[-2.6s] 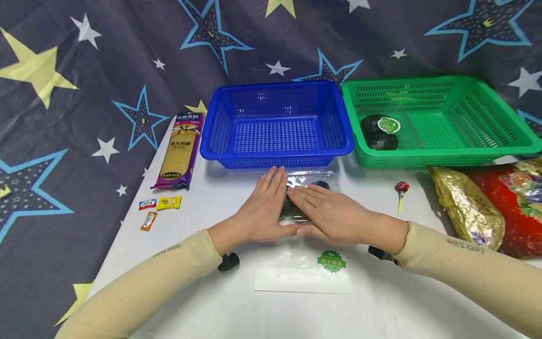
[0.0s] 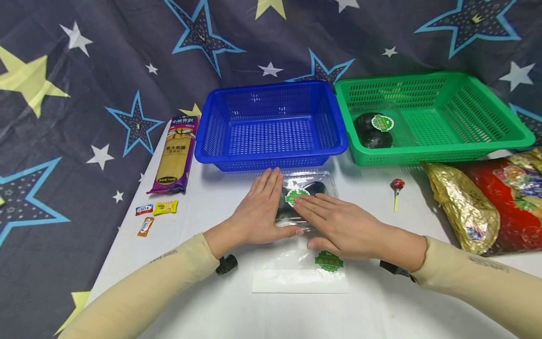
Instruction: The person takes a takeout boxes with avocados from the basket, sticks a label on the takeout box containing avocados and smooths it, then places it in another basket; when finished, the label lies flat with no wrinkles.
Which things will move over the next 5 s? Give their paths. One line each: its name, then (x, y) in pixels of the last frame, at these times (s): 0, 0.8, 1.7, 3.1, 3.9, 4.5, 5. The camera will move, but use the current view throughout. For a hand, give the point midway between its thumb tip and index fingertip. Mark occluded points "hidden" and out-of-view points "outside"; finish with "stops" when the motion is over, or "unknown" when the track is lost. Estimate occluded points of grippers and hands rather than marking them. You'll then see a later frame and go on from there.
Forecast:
right hand: (309, 226) (301, 217) (314, 218) (293, 214) (299, 211) (311, 228) (304, 225)

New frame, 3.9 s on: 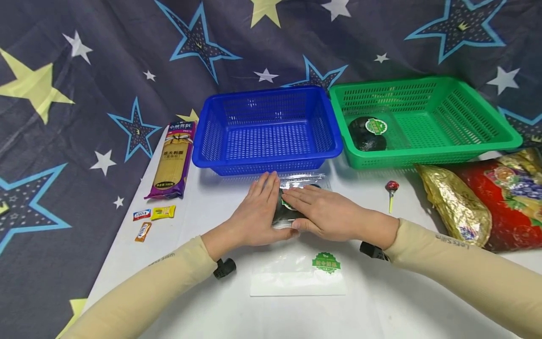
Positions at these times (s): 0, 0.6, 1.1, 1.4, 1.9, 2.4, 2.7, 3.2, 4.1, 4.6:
right hand: (295, 212) (307, 230) (300, 226) (313, 227) (294, 216) (299, 225) (290, 222) (303, 219) (304, 222) (312, 221)

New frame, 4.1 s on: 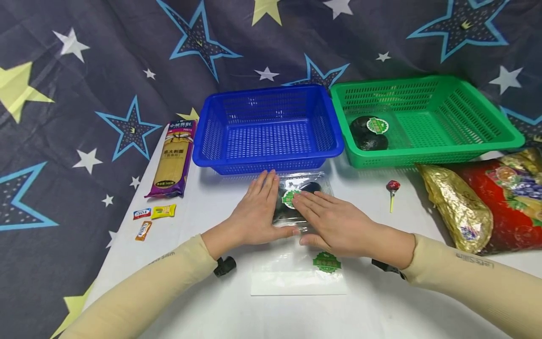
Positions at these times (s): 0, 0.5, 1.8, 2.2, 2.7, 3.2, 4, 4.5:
right hand: (305, 222) (313, 221) (284, 217) (300, 219) (313, 218) (323, 217) (337, 198) (336, 198)

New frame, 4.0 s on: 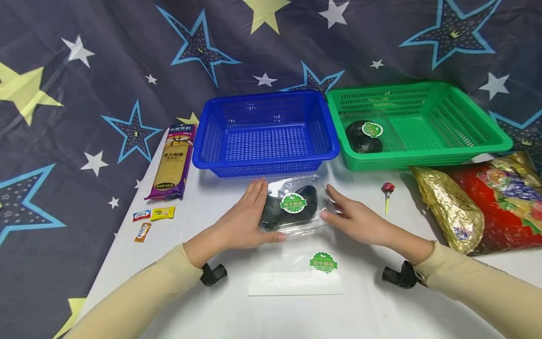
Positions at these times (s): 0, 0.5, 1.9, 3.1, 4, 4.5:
right hand: (333, 198) (332, 199) (327, 180) (321, 181) (334, 191) (337, 195)

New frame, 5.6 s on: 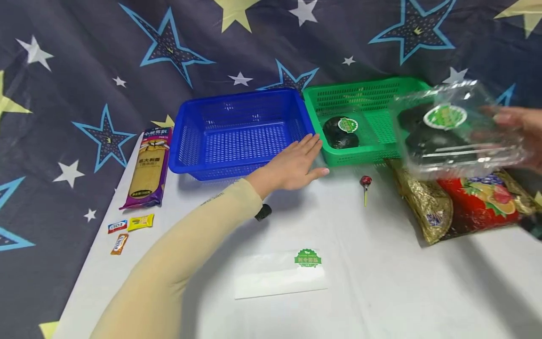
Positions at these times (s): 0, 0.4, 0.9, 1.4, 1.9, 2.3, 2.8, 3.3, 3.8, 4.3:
clear takeout box with avocados: (409, 112) (450, 82) (408, 114) (402, 121) (401, 121) (409, 121) (406, 122) (403, 123) (399, 124) hidden
round green and white label: (404, 105) (443, 75) (396, 113) (389, 118) (387, 119) (402, 115) (401, 116) (400, 117) (399, 118) hidden

